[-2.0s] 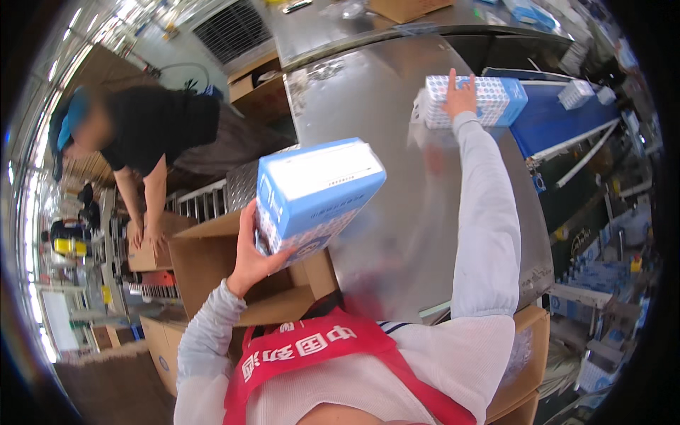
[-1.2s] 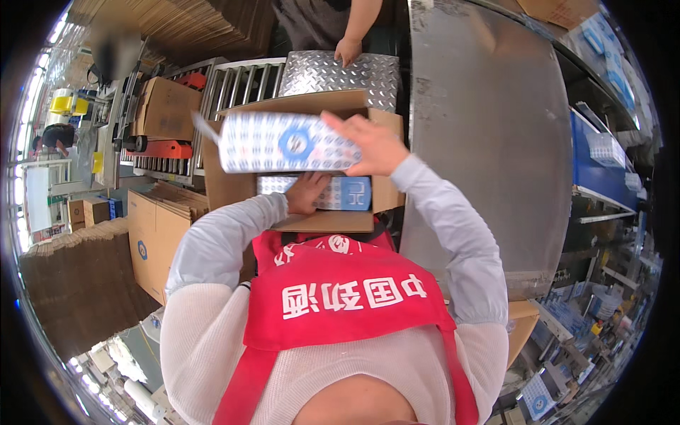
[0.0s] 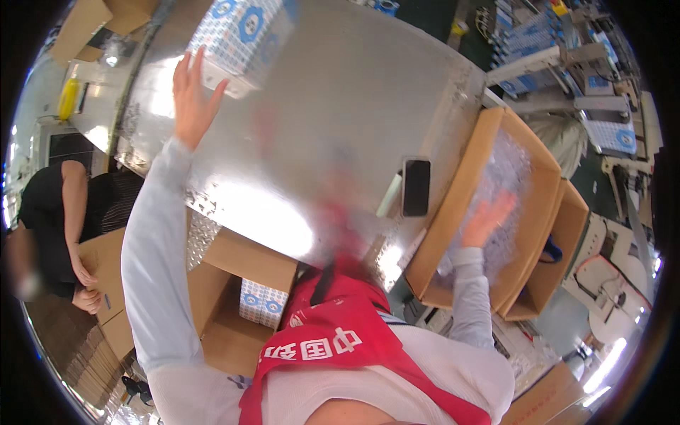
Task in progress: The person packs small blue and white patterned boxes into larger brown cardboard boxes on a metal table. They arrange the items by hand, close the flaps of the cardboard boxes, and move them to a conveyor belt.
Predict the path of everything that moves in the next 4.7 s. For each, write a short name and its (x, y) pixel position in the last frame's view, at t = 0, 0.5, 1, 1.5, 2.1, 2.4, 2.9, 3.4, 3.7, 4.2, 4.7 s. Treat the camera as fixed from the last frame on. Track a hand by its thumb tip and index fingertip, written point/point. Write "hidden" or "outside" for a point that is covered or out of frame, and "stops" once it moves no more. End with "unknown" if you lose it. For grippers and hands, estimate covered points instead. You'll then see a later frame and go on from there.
blue and white patterned box: (234, 37) (248, 24) (221, 212) (214, 331) (223, 296) stops
blue and white patterned box: outside outside outside outside outside outside outside (225, 30) (193, 78) (144, 159) (196, 221)
blue and white patterned box: hidden hidden hidden outside outside outside outside outside outside outside (240, 197)
small clear plastic bag: hidden hidden hidden hidden (390, 237) (237, 295) hidden hidden hidden hidden hidden
left hand: (224, 83)/(205, 51) (240, 65)/(212, 36) (245, 254)/(192, 228) (237, 328)/(219, 317) (272, 295)/(237, 272) (275, 305)/(245, 289) (279, 311)/(255, 290) (248, 291)/(244, 285) (221, 224)/(208, 212) (218, 169)/(192, 149) (265, 232)/(239, 215)
right hand: (480, 205)/(505, 197) (451, 230)/(468, 227) (463, 220)/(469, 218) unknown

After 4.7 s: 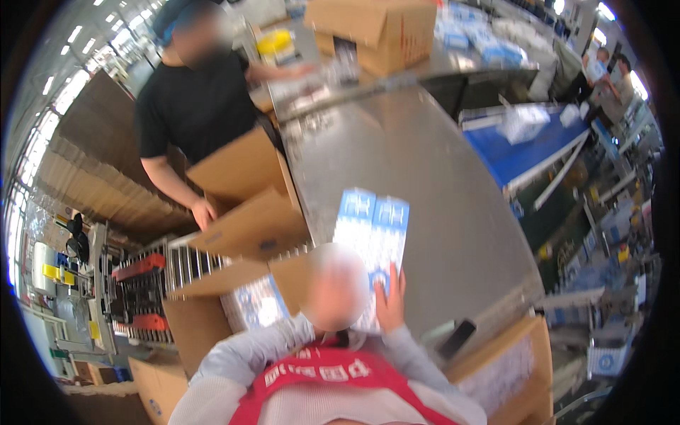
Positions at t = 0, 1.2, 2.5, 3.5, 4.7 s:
blue and white patterned box: (352, 239) (349, 248) (307, 234) (217, 299) (215, 304)
blue and white patterned box: (385, 253) (380, 260) (379, 253) (233, 326) (234, 326)
blue and white patterned box: (523, 123) (460, 141) (436, 272) (241, 353) (249, 348)
brown cardboard box: (242, 308) (242, 308) (242, 308) (242, 308) (221, 328)
left hand: (353, 288)/(353, 262) (358, 293)/(362, 267) (259, 288)/(271, 251) (227, 314)/(212, 286) (232, 350)/(212, 330)
right hand: (378, 283)/(392, 262) (434, 133)/(444, 127) (392, 328)/(390, 305) (230, 292)/(246, 279) (235, 315)/(239, 285)

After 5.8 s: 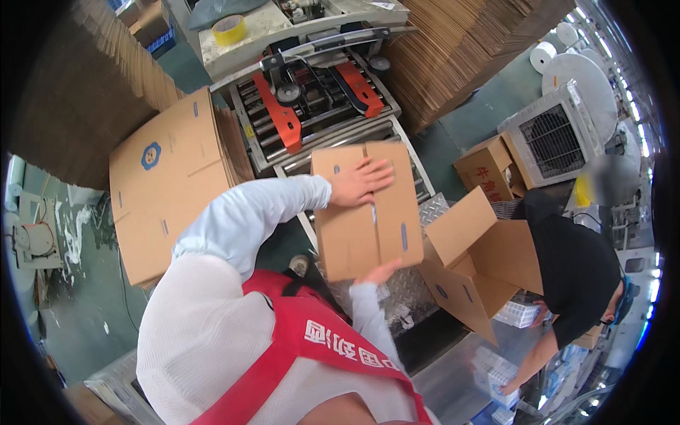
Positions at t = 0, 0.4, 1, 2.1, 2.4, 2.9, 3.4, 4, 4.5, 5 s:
brown cardboard box: (367, 210) (361, 115) (324, 90) (324, 90) (324, 90) hidden hidden hidden hidden hidden
brown cardboard box: (168, 181) (168, 181) (163, 195) (426, 377) (427, 373) (424, 384) (412, 358) (404, 333) (394, 327) (393, 300)
left hand: (374, 200)/(390, 178) (366, 121)/(368, 101) (246, 255)/(251, 226) (381, 234)/(373, 222) (395, 252)/(364, 192) (399, 385)/(397, 342) (413, 342)/(444, 327) (372, 263)/(373, 260) (389, 282)/(391, 271) (376, 264)/(384, 237)
right hand: (401, 258)/(393, 247) (410, 159)/(412, 166) (373, 287)/(377, 284) (445, 405)/(457, 406) (448, 401)/(466, 411) (461, 367)/(480, 376) (449, 375)/(458, 367) (376, 319)/(382, 300) (405, 355)/(429, 359) (408, 333)/(409, 339)

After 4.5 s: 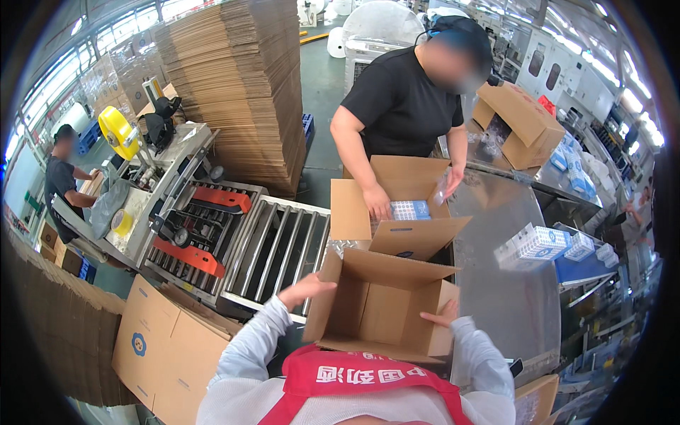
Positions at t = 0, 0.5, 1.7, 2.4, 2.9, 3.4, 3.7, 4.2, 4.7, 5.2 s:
brown cardboard box: (382, 305) (374, 293) (385, 300) stops
blue and white patterned box: hidden hidden (595, 249) (595, 249) (595, 249) (595, 249) (595, 249) (595, 249) (595, 249) (567, 254)
left hand: (332, 282)/(331, 277) (329, 287)/(312, 266) (325, 292)/(314, 270) (324, 294)/(313, 271) (333, 292)/(321, 270) (337, 289)/(320, 267) (331, 286)/(319, 268) (335, 278)/(322, 265) (354, 305)/(336, 290) (422, 305)/(416, 292)
right hand: (427, 313)/(450, 295) (414, 301)/(423, 303) (416, 306)/(424, 311) (418, 306)/(425, 311) (428, 294)/(436, 290) (448, 308)/(456, 297) (447, 311)/(456, 298) (447, 311)/(456, 299) (460, 304)/(463, 295) (520, 258)/(521, 257)

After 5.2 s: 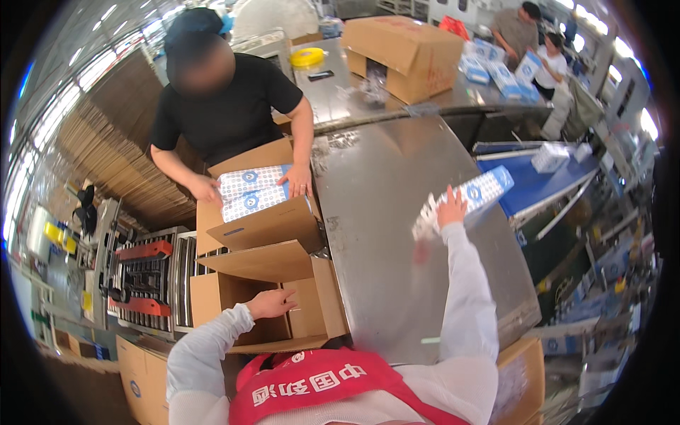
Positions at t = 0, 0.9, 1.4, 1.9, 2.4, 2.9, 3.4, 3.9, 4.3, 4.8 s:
blue and white patterned box: (467, 199) (405, 247) (398, 244) (382, 225) (293, 274) (269, 339) (268, 331) stops
blue and white patterned box: (549, 158) (549, 158) (549, 158) (470, 174) (395, 202) (236, 309) (271, 315) (263, 317) stops
blue and white patterned box: (582, 152) (582, 152) (582, 152) (582, 152) (582, 152) (582, 152) (582, 152) (474, 173) (387, 237) (316, 272)
left hand: (291, 307)/(288, 293) (379, 283)/(386, 254) (379, 282)/(377, 247) (336, 278)/(314, 231) (260, 316)/(242, 271) (265, 351)/(272, 327) (279, 343)/(275, 330) (304, 297)/(302, 291) (375, 267)/(367, 225) (281, 305)/(279, 244)
right hand: (432, 210)/(435, 208) (395, 235)/(398, 220) (424, 215)/(419, 213) (446, 192)/(455, 165) (402, 200)/(411, 184) (288, 319)/(254, 294) (291, 327)/(282, 317) (434, 187)/(435, 178) (469, 321)/(475, 312) (430, 398)/(439, 401)

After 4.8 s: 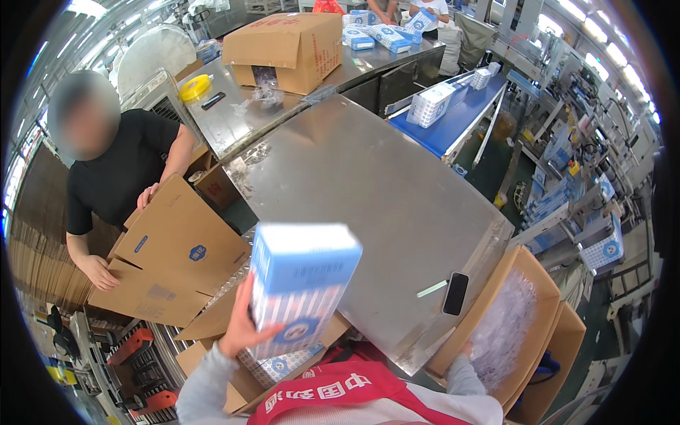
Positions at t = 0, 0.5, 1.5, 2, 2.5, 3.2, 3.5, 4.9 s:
blue and white patterned box: (301, 285) (224, 324) (250, 337) stops
blue and white patterned box: (430, 104) (430, 104) (430, 104) (430, 104) (430, 104) (375, 143) (340, 198) (312, 219)
blue and white patterned box: hidden hidden hidden hidden (451, 88) (451, 88) (451, 88) (391, 131)
left hand: (281, 331)/(248, 276) (257, 353)/(244, 324) (281, 381)/(266, 348) (277, 377)/(270, 366) (271, 364)/(261, 358) (314, 281)/(308, 267) (315, 245)/(296, 224) (335, 236)/(309, 218)
right hand: (458, 341)/(468, 339) (486, 334)/(489, 328) (279, 305)/(270, 304) (533, 316)/(539, 311) (404, 237)/(398, 229) (333, 178)/(327, 174) (320, 248)/(307, 236) (362, 131)/(369, 124)

